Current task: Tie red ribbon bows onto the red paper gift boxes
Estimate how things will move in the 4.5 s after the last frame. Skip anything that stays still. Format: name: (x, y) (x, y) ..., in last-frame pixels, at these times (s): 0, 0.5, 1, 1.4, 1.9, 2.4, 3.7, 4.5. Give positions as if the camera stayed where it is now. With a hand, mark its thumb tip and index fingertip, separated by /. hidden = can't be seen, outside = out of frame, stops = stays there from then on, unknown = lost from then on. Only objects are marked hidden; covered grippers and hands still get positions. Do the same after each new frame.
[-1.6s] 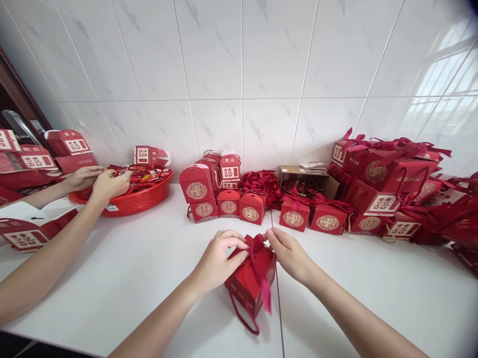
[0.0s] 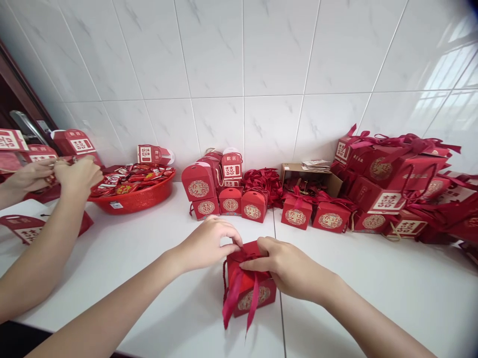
left hand: (238, 246)/(242, 252) (243, 262)/(240, 266) (249, 251)/(241, 257) (255, 254)/(246, 257) (255, 257)/(248, 261) (258, 260)/(249, 264) (257, 264)/(246, 270) (258, 262)/(248, 265)
right hand: (264, 269)/(240, 269) (265, 267)/(243, 274) (271, 262)/(247, 275) (265, 260)/(256, 262) (262, 255)/(262, 256) (268, 251)/(272, 253) (275, 250)/(279, 251) (275, 254)/(279, 254)

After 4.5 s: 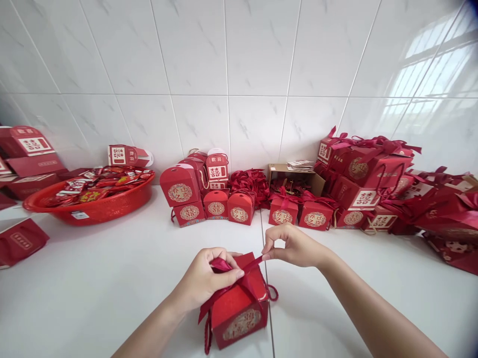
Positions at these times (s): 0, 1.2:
red gift box with ribbon bow: (238, 301) (270, 214)
left hand: (245, 271)/(233, 276) (277, 185)/(273, 182)
right hand: (263, 261)/(266, 260) (300, 208)/(288, 195)

